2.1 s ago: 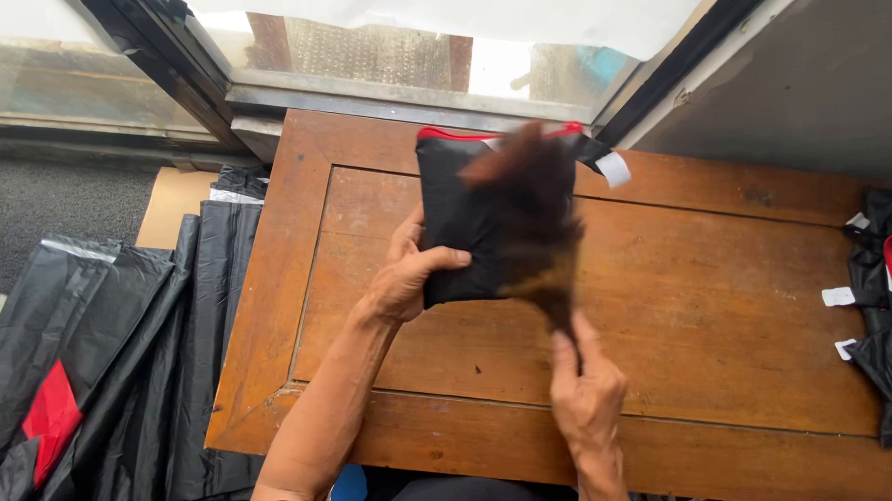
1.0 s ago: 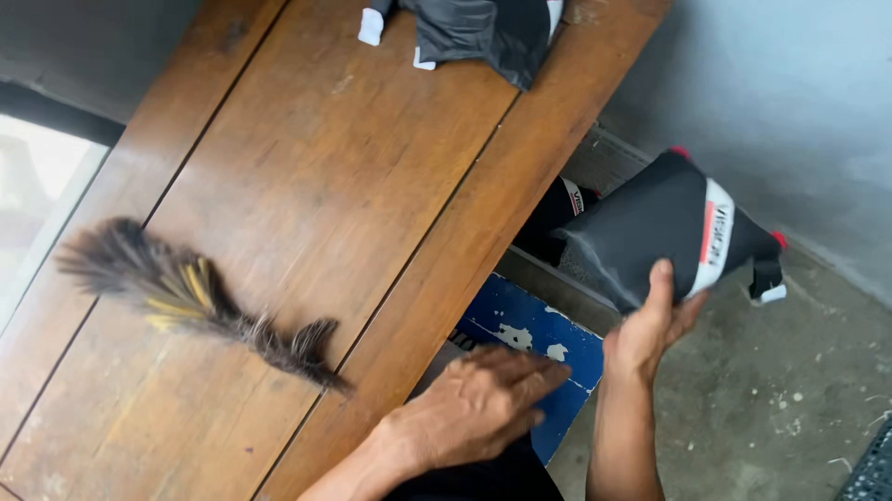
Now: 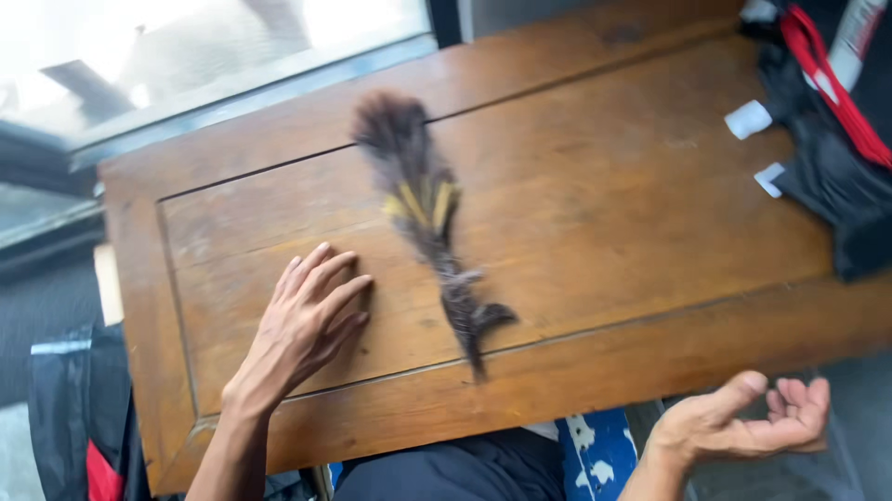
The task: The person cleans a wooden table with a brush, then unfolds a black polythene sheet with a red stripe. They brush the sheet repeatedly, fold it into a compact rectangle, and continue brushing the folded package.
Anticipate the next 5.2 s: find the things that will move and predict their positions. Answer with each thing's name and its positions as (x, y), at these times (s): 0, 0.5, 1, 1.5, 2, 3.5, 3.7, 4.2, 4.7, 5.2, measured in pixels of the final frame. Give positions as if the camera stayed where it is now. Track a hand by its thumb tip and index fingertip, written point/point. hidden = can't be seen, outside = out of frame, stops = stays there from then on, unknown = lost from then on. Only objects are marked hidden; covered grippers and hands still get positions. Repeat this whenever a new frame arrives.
brown feather duster: (425, 223) (344, 269) (541, 87) (69, 335) (139, 403) hidden hidden hidden hidden hidden
black polythene sheet with red stripe: (171, 382) (171, 382) (171, 382) (171, 382) (171, 382) (171, 382) (171, 382) (240, 352) (220, 366) (225, 362)
left hand: (363, 315)/(369, 279) (290, 311)/(293, 290) (203, 304)/(193, 286) (68, 307)/(50, 295) (90, 296)/(107, 259) (252, 336)/(208, 295) (180, 434)/(150, 408) (273, 480)/(288, 484) outside (226, 495)/outside
right hand: (764, 378)/(813, 381) (374, 332)/(344, 298) (536, 165)/(534, 130) (172, 340)/(167, 331) (227, 432)/(194, 415) unknown

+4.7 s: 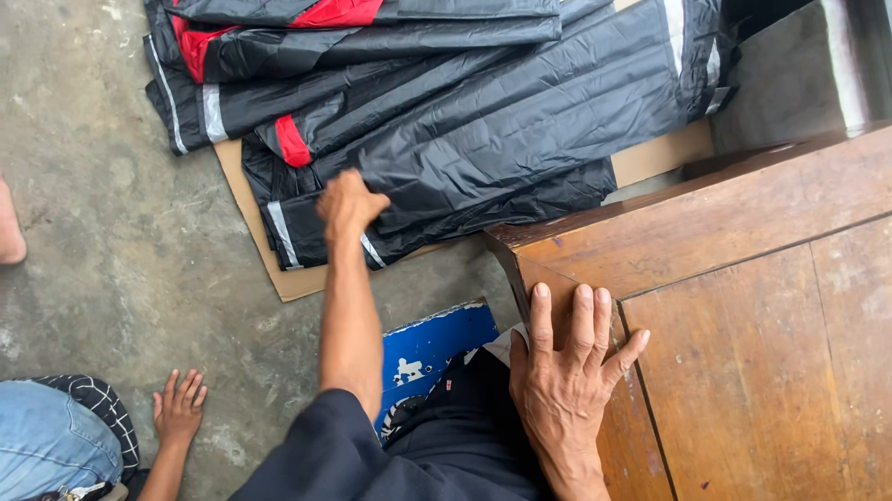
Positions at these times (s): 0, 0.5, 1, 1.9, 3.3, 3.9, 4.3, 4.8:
black polythene sheet with red stripe: (523, 136) (523, 138) (530, 140) (488, 147) (667, 467) outside outside outside
left hand: (394, 203)/(363, 191) (408, 201)/(384, 198) (418, 216)/(395, 195) (414, 191)/(395, 179) (643, 441)/(838, 384) (655, 447)/(819, 490) outside outside
right hand: (522, 329)/(540, 288) (529, 329)/(542, 288) (535, 329)/(546, 290) (504, 343)/(471, 294) outside outside outside outside

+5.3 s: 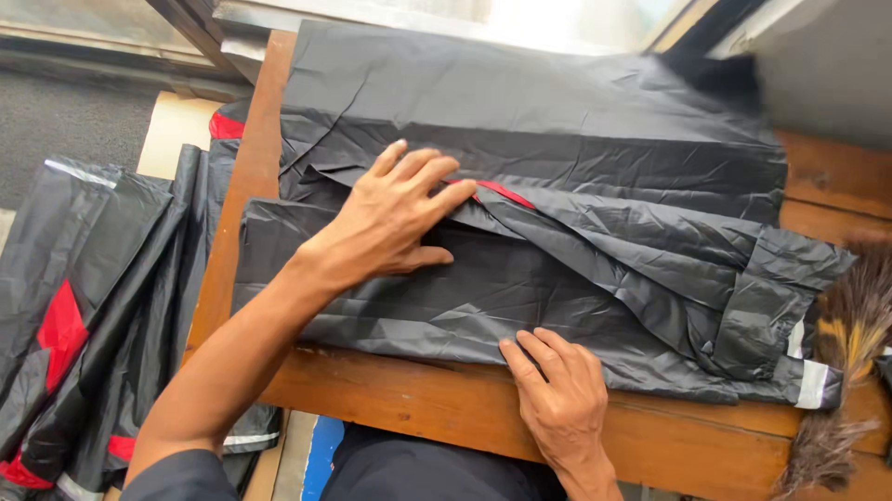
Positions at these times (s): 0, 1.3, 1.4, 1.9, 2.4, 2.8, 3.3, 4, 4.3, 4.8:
black polythene sheet with red stripe: (523, 230) (514, 261) (515, 254) (517, 243) (510, 215) (500, 223) (498, 220) (490, 298) (491, 295) (492, 281)
left hand: (454, 251)/(470, 178) (443, 261)/(463, 227) (438, 252)/(459, 217) (440, 216)/(461, 153) (268, 262)/(261, 144) (258, 259)/(242, 213) (306, 242)/(297, 139) (173, 436)/(238, 332) (251, 272)/(188, 219) (296, 263)/(248, 248)
right hand: (527, 353)/(506, 344) (534, 339)/(544, 328) (548, 337)/(546, 332) (560, 398)/(535, 413) (614, 313)/(636, 274) (599, 322)/(628, 261) (574, 303)/(596, 264) outside/(512, 474) (580, 355)/(627, 281) (599, 316)/(667, 258)

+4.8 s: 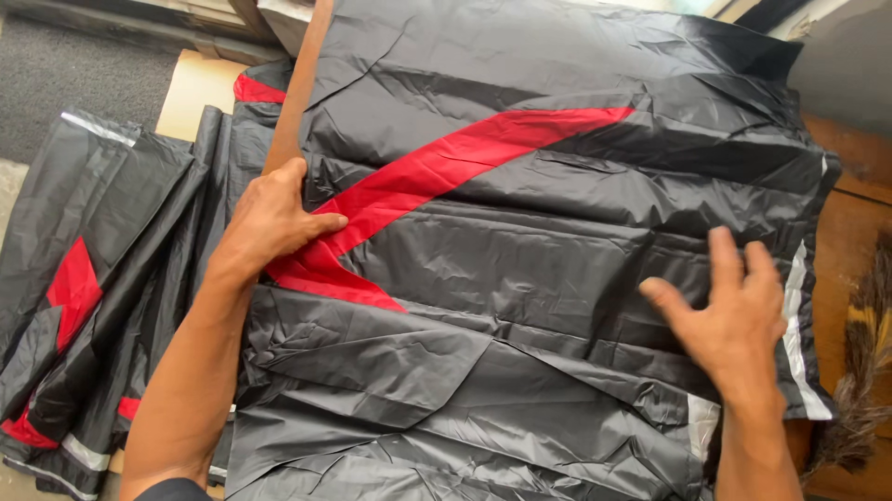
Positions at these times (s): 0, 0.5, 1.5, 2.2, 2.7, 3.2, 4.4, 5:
black polythene sheet with red stripe: (537, 250) (538, 246) (549, 227) (554, 200) (538, 192) (514, 192) (548, 159) (550, 175)
left hand: (343, 219)/(297, 200) (349, 180)/(331, 167) (404, 246)/(397, 179) (350, 171)/(353, 137) (258, 319)/(302, 215) (332, 40)/(307, 12) (371, 96)/(311, 21) (417, 244)/(404, 154)
right hand: (650, 287)/(720, 235) (715, 272)/(769, 266) (617, 314)/(647, 277) (610, 338)/(647, 239) (626, 301)/(625, 288) unknown

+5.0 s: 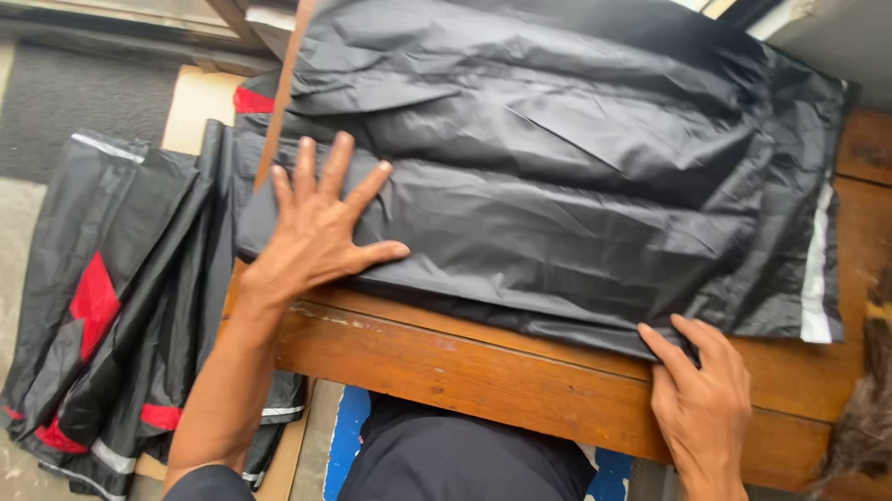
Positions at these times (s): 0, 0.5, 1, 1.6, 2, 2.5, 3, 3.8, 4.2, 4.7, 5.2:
brown feather duster: (872, 390) (872, 390) outside (844, 267) (830, 303) (790, 245) (345, 274) (370, 253) (782, 304) (630, 145) (418, 95)
black polythene sheet with red stripe: (544, 174) (575, 202) (566, 198) stops
left hand: (405, 252)/(388, 161) (450, 314)/(460, 192) (518, 287)/(535, 197) (521, 229)/(538, 148) (527, 216)/(541, 136) (526, 205)/(536, 131) (551, 162)/(529, 145) (547, 203)/(545, 141) (535, 244)/(545, 182) (532, 256)/(546, 198) (529, 257)/(545, 199)
right hand: (675, 364)/(648, 331) (654, 379)/(700, 336) (848, 431)/outside (733, 421)/(753, 406) (764, 415)/(785, 395) (758, 367)/(763, 345) (520, 331)/(494, 307) (496, 360)/(477, 331) (743, 417)/(759, 393) (696, 247)/(668, 207) (543, 132)/(510, 111)

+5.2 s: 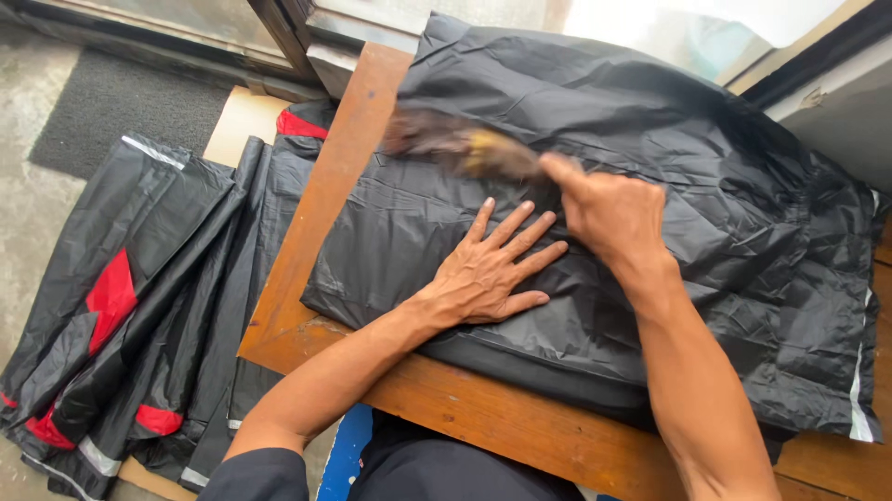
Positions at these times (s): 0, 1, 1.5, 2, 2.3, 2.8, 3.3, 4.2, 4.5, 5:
brown feather duster: (477, 149) (563, 287) outside (872, 376) (815, 421) (567, 294) (570, 335) (451, 303) (525, 225) (521, 205)
black polythene sheet with red stripe: (606, 257) (606, 257) (586, 233) (585, 287) (597, 295) (604, 286) (604, 286) (592, 262) stops
left hand: (548, 298)/(566, 245) (550, 288)/(573, 242) (462, 207)/(425, 141) (408, 271)/(384, 216) (392, 300)/(372, 247) (544, 259)/(572, 183) (556, 236)/(560, 162) (435, 183)/(411, 149) (421, 202)/(396, 178) (406, 183)/(402, 179)
right hand: (569, 185)/(541, 164) (647, 382)/(632, 354) (844, 427)/(851, 475) (769, 474)/(790, 493) outside (639, 394)/(637, 354) (669, 408)/(660, 374) (546, 331)/(523, 308) (594, 310)/(584, 277) (590, 282)/(571, 255)

